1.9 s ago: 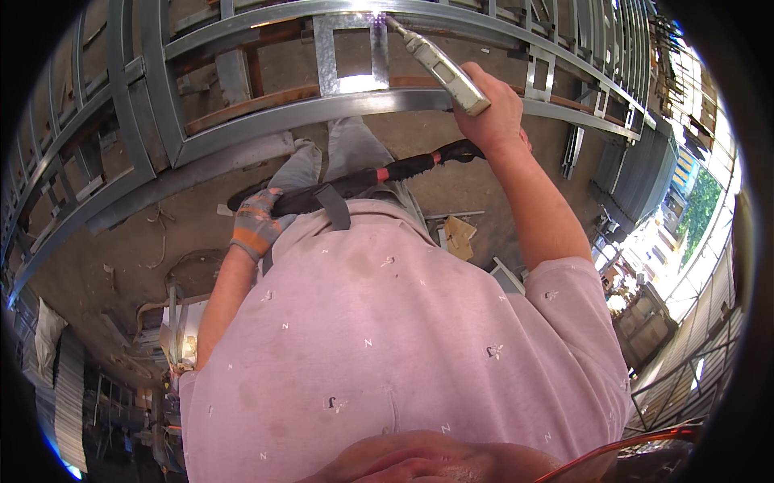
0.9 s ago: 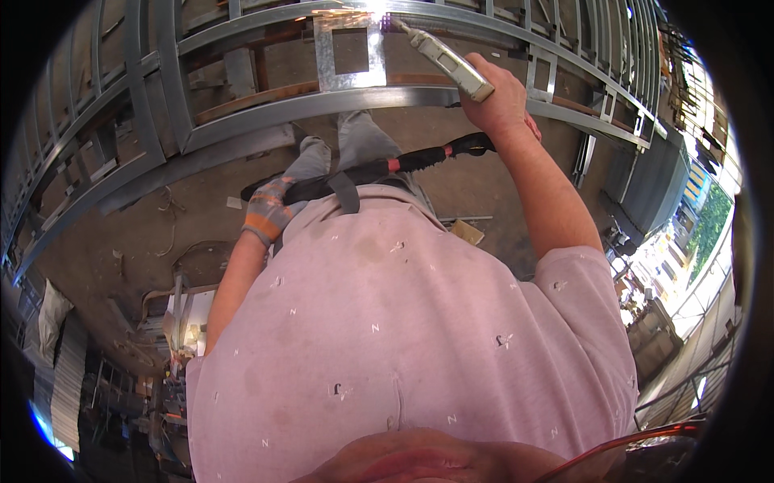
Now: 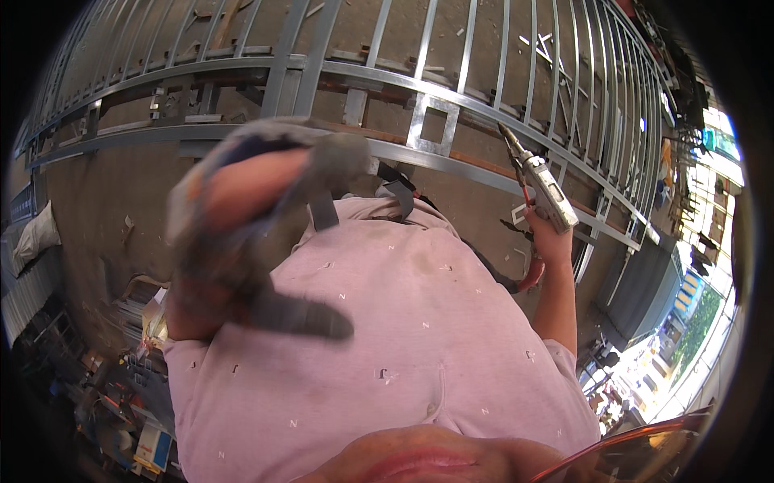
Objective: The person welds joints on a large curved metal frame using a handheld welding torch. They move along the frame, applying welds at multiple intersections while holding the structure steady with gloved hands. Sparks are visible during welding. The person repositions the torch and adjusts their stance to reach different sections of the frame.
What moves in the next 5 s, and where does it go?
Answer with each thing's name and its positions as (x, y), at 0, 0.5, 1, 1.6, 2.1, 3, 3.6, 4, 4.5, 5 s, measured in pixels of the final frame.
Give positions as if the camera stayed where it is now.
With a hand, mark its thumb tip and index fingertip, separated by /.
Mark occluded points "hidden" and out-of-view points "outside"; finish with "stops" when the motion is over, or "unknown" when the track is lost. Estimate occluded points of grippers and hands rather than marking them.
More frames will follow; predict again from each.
silver handheld welding torch: (548, 191) (534, 178) hidden hidden (519, 180) (489, 172) (466, 176) (415, 193) (339, 229) (344, 270)
black torch cable with red bands: (417, 196) hidden hidden hidden (446, 189) (461, 193) (425, 187) (345, 198) (285, 205) (285, 220)
left hand: (352, 274)/(368, 164) (388, 359)/(412, 266) (461, 364)/(495, 281) (506, 341)/(545, 263) (530, 313)/(574, 208) (502, 343)/(558, 114) (246, 205)/(238, 186) (223, 188)/(221, 170) (265, 147)/(266, 121) (278, 136)/(278, 126)
right hand: (525, 207)/(531, 196) (507, 200)/(512, 192) (501, 191)/(504, 184) (495, 189)/(495, 174) (499, 197)/(500, 188) (477, 186)/(476, 177) (450, 190)/(450, 175) (384, 203)/(393, 194) (313, 232)/(324, 222) (316, 262)/(326, 255)

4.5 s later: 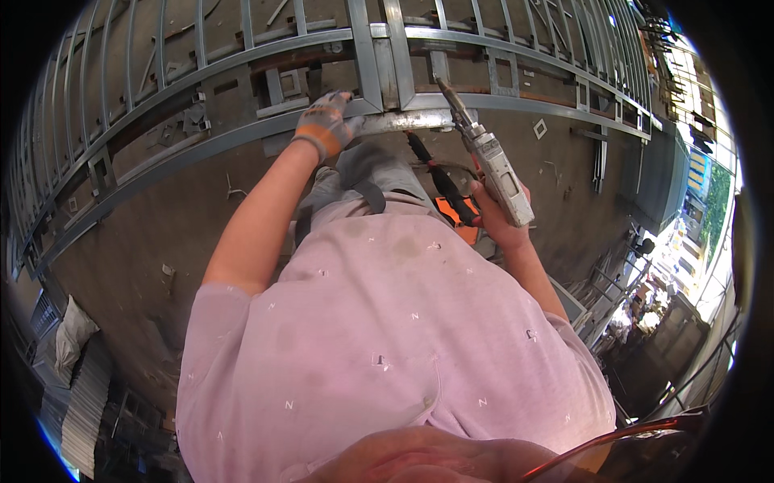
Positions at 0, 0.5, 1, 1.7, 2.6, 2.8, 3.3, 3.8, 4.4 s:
silver handheld welding torch: (498, 174) (494, 210) (480, 219) (429, 252) (402, 192) (399, 189) (410, 194) (395, 189) (399, 180)
black torch cable with red bands: (433, 167) (426, 182) (425, 181) (356, 223) (365, 210) (363, 207) (357, 211) (362, 206) (369, 199)
left hand: (358, 121)/(345, 96) (354, 109)/(341, 101) (350, 103)/(341, 96) (362, 100)/(349, 90) (332, 173)/(344, 133) (341, 205)/(357, 165) (248, 172)/(300, 115) (335, 213)/(355, 163) (354, 225)/(370, 156)
right hand: (474, 183)/(479, 172) (469, 211)/(474, 202) (458, 216)/(465, 204) (407, 246)/(416, 238) (401, 206)/(409, 194) (399, 202)/(407, 189) (403, 208)/(412, 196) (396, 204)/(406, 188) (398, 190)/(411, 178)

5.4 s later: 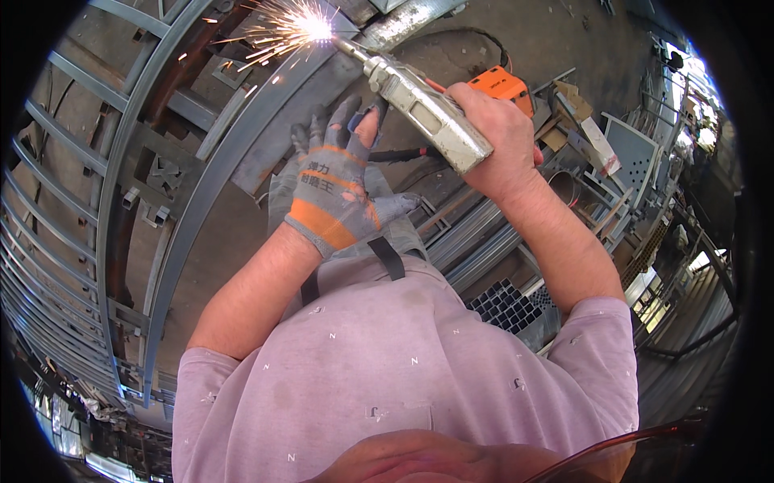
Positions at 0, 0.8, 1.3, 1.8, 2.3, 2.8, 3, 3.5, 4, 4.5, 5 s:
silver handheld welding torch: (429, 114) (435, 116) (438, 114) (441, 113) (444, 112) (448, 114) (448, 115) (457, 117) (438, 117) (415, 108) (415, 125)
black torch cable with red bands: (417, 152) (425, 148) (430, 148) (434, 147) (438, 147) (440, 148) (441, 148) (444, 151) (434, 180) hidden hidden
left hand: (408, 200)/(370, 105) (406, 197)/(372, 105) (408, 194)/(380, 105) (410, 192)/(381, 104) (413, 191)/(390, 104) (412, 190)/(391, 104) unknown
right hand: (433, 127)/(451, 102) (434, 131)/(456, 100) (441, 129)/(460, 99) (443, 129)/(464, 99) (447, 130)/(468, 101) (450, 130)/(470, 101) (451, 131)/(470, 102) (460, 135)/(471, 105) (447, 145)/(450, 117) (409, 146)/(410, 119) (398, 158)/(401, 133)

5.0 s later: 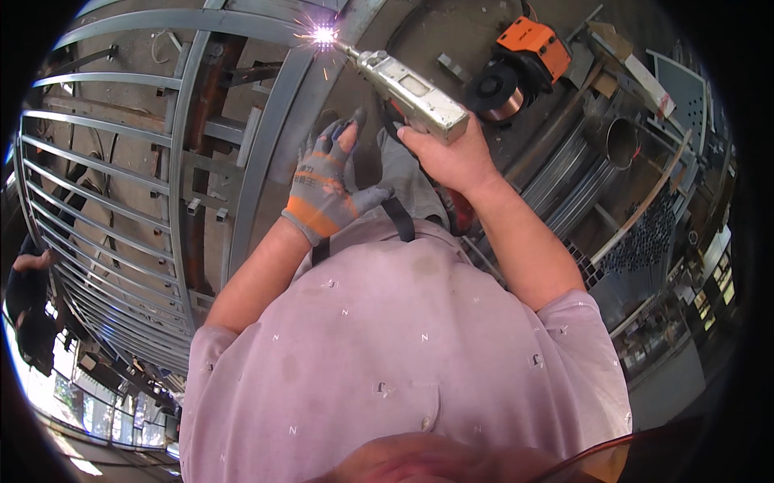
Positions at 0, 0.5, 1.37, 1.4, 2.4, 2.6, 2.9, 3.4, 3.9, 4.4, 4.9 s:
silver handheld welding torch: (414, 95) (409, 130) (388, 125) (388, 125) (387, 131) (389, 130) (390, 130) (459, 144) (408, 121) (403, 130) (400, 135)
left hand: (385, 193)/(358, 116) (376, 201)/(356, 117) (379, 195)/(369, 111) (379, 196)/(369, 112) (380, 203)/(371, 112) (379, 204)/(369, 114) (379, 205)/(369, 119) (362, 213)/(356, 140) (384, 192)/(353, 109) (381, 204)/(353, 110) (371, 205)/(349, 115)
right hand: (403, 130)/(405, 106) (391, 158)/(395, 135) (377, 151)/(385, 133) (377, 151)/(385, 133) (377, 154)/(389, 137) (378, 154)/(389, 139) (380, 155)/(389, 137) (433, 162)/(440, 149) (398, 146)/(407, 131) (389, 151)/(399, 136) (390, 152)/(394, 138)

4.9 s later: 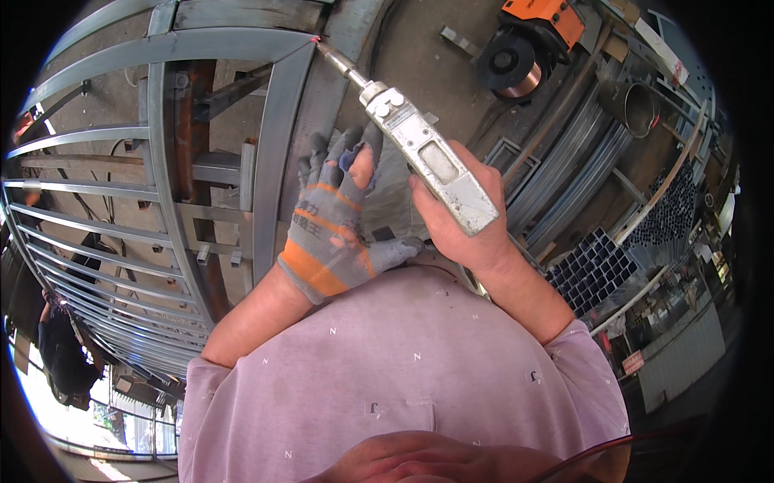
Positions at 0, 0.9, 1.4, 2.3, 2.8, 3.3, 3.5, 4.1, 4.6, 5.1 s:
silver handheld welding torch: (431, 157) (433, 159) (497, 149) (234, 146) (229, 137) (221, 144) (220, 144) (218, 147) (225, 143) (231, 146)
left hand: (405, 241)/(366, 141) (402, 244)/(367, 142) (383, 249)/(356, 158) unknown
right hand: (422, 179)/(425, 161) (423, 180)/(428, 165) (466, 174)/(474, 152) (272, 175)/(246, 127) (264, 163)/(248, 116) (256, 171)/(246, 120) (253, 174)/(245, 121) (252, 175)/(242, 126) (261, 174)/(250, 126) (267, 176)/(255, 127)

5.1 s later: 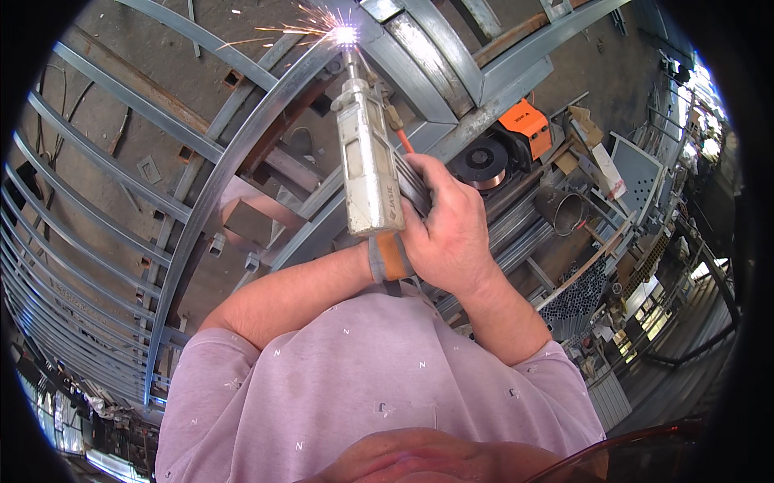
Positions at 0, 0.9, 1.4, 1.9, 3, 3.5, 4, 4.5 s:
silver handheld welding torch: (369, 159) (388, 170) (555, 168) (583, 153) (396, 94) (391, 84) (389, 87) (387, 96)
black torch cable with red bands: hidden hidden (481, 314) (499, 319) (482, 211) (459, 229) (470, 210) (466, 214)
right hand: (395, 201)/(407, 161) (413, 211)/(420, 167) (541, 218)/(529, 196) (601, 208)/(584, 202) (402, 110)/(467, 121) (398, 103)/(454, 117) (391, 110)/(444, 97) (385, 117)/(449, 107)

